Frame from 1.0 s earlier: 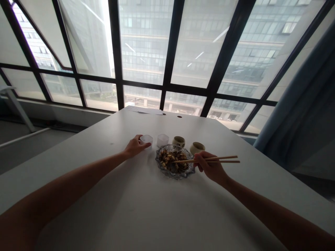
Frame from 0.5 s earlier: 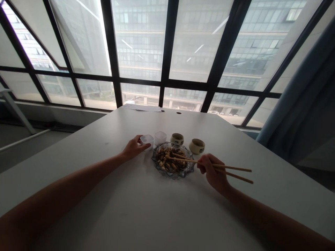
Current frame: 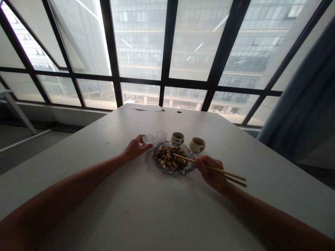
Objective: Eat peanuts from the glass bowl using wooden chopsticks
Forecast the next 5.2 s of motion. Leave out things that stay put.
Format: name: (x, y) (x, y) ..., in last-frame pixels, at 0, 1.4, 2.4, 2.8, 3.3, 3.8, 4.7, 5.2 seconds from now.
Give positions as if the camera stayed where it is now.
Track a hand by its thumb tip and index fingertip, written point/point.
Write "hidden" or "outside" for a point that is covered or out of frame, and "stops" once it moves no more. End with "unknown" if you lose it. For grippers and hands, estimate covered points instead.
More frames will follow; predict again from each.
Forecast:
wooden chopsticks: (208, 168) (209, 162) (207, 169) (210, 161) (211, 155) (213, 153) (222, 151) (226, 153)
green ceramic teacup: (177, 139) (177, 139) (177, 139) (177, 139) (177, 139) (177, 139) (183, 134) (182, 138)
left hand: (152, 145)/(146, 137) (151, 148)/(149, 135) (151, 149)/(149, 136) (151, 148)/(148, 136) (150, 145)/(145, 132) (150, 137)/(143, 124) (184, 142)/(181, 130) (186, 144)/(178, 137)
right hand: (195, 159)/(196, 168) (201, 154)/(199, 159) (194, 162)/(196, 170) (201, 151)/(199, 161) (207, 146)/(203, 152) (212, 144)/(207, 151) (220, 142)/(214, 148) (224, 143)/(213, 150)

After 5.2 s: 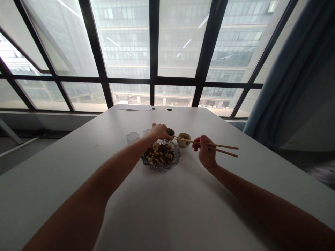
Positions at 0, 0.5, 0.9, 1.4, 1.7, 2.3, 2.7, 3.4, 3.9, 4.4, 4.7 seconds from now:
wooden chopsticks: (205, 144) (191, 152) (193, 150) (195, 150) (186, 154) (191, 152) (190, 151) (185, 152) (184, 152) (187, 151) (193, 150)
left hand: (174, 140)/(166, 133) (159, 130)/(155, 125) (133, 139)/(125, 130) (135, 142)/(129, 135) (135, 142)/(130, 140) (136, 143)/(130, 135) (137, 144)/(131, 142) (138, 144)/(132, 142) (138, 144)/(133, 141) (138, 144)/(133, 141) (138, 145)/(132, 137)
right hand: (203, 135)/(195, 142) (179, 147)/(181, 155) (185, 140)/(186, 153) (189, 139)/(186, 152) (175, 149)/(179, 158) (183, 144)/(183, 152) (180, 147)/(182, 154) (175, 148)/(176, 153) (174, 148)/(175, 151) (180, 146)/(178, 151) (189, 141)/(187, 147)

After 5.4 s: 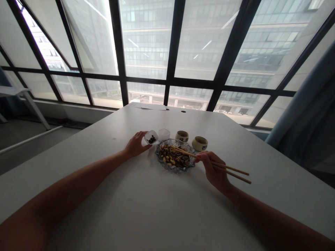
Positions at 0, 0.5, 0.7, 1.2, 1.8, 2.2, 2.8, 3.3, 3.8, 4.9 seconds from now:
wooden chopsticks: (209, 162) (212, 155) (212, 154) (212, 154) (211, 156) (212, 154) (214, 154) (215, 153) (193, 134) (208, 151)
translucent plastic cup: (151, 138) (151, 138) (151, 138) (151, 138) (150, 137) (144, 136) (142, 133) (142, 133) (142, 133) (144, 136)
translucent plastic cup: (164, 135) (164, 135) (164, 135) (164, 135) (164, 135) (164, 135) (164, 135) (168, 128) (168, 129) (164, 135)
left hand: (151, 145)/(149, 133) (151, 145)/(149, 133) (151, 145)/(149, 133) (151, 145)/(148, 133) (150, 144)/(147, 133) (146, 139)/(141, 130) (165, 134)/(160, 124) (168, 134)/(169, 120) (170, 135)/(169, 121) (148, 138)/(144, 128)
right hand: (202, 154)/(197, 158) (208, 146)/(203, 151) (209, 145)/(205, 151) (208, 145)/(204, 151) (207, 147)/(201, 153) (208, 145)/(204, 152) (210, 145)/(205, 151) (212, 143)/(205, 150) (186, 128)/(186, 134) (202, 142)/(197, 150)

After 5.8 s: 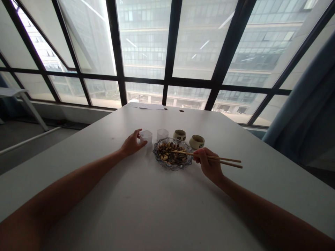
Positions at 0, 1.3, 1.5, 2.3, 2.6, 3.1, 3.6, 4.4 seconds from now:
wooden chopsticks: (206, 157) (206, 152) (206, 151) (205, 155) (205, 154) (204, 153) (205, 152) (212, 153)
translucent plastic cup: (146, 137) (147, 137) (147, 137) (145, 137) (145, 137) (144, 137) (148, 136) (157, 135)
left hand: (146, 142)/(142, 130) (148, 144)/(144, 132) (147, 144)/(144, 133) (146, 142)/(142, 132) (146, 141)/(141, 133) (146, 141)/(141, 133) (160, 134)/(157, 124) (184, 141)/(181, 128)
right hand: (199, 149)/(194, 155) (205, 143)/(197, 149) (205, 143)/(198, 149) (200, 148)/(194, 153) (203, 145)/(195, 151) (203, 144)/(196, 151) (204, 144)/(197, 151) (211, 143)/(202, 150)

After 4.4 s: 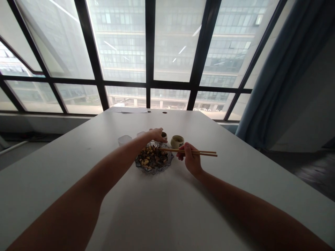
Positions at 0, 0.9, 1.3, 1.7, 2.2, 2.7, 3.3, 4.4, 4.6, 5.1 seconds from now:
wooden chopsticks: (188, 151) (189, 143) (193, 146) (176, 156) (178, 153) (181, 148) (181, 152) (181, 151) (184, 151) (184, 153)
translucent plastic cup: (125, 142) (125, 142) (125, 142) (125, 142) (118, 144) (117, 145) stops
left hand: (166, 143)/(163, 130) (166, 142)/(168, 124) (166, 142)/(163, 128) (139, 133)/(135, 127) (130, 145)/(122, 135) (131, 146)/(124, 137) stops
right hand: (186, 142)/(180, 150) (185, 138)/(181, 139) (192, 134)/(183, 148) (164, 153)/(167, 161) (167, 147)/(168, 158) (172, 145)/(171, 149) (170, 147)/(169, 153) (171, 145)/(170, 150) (176, 144)/(175, 149) (176, 145)/(175, 150)

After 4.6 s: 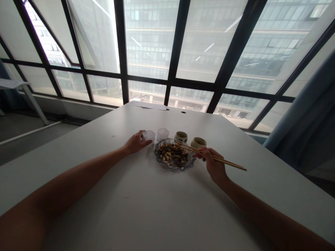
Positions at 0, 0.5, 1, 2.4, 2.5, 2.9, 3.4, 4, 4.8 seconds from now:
wooden chopsticks: (209, 155) (209, 157) (206, 164) (197, 171) (199, 170) (207, 163) (206, 163) (209, 167) (250, 151)
left hand: (152, 141)/(146, 132) (152, 141)/(146, 132) (152, 142)/(146, 132) (149, 143)/(148, 131) (149, 143)/(147, 131) (148, 138)/(140, 129) (160, 133)/(156, 123) (163, 135)/(167, 121) (200, 152)/(198, 140)
right hand: (202, 146)/(198, 151) (202, 148)/(198, 152) (197, 155)/(193, 157) (189, 165)/(185, 163) (191, 162)/(187, 162) (198, 152)/(194, 156) (199, 156)/(195, 159) (202, 157)/(197, 159) (235, 141)/(231, 146)

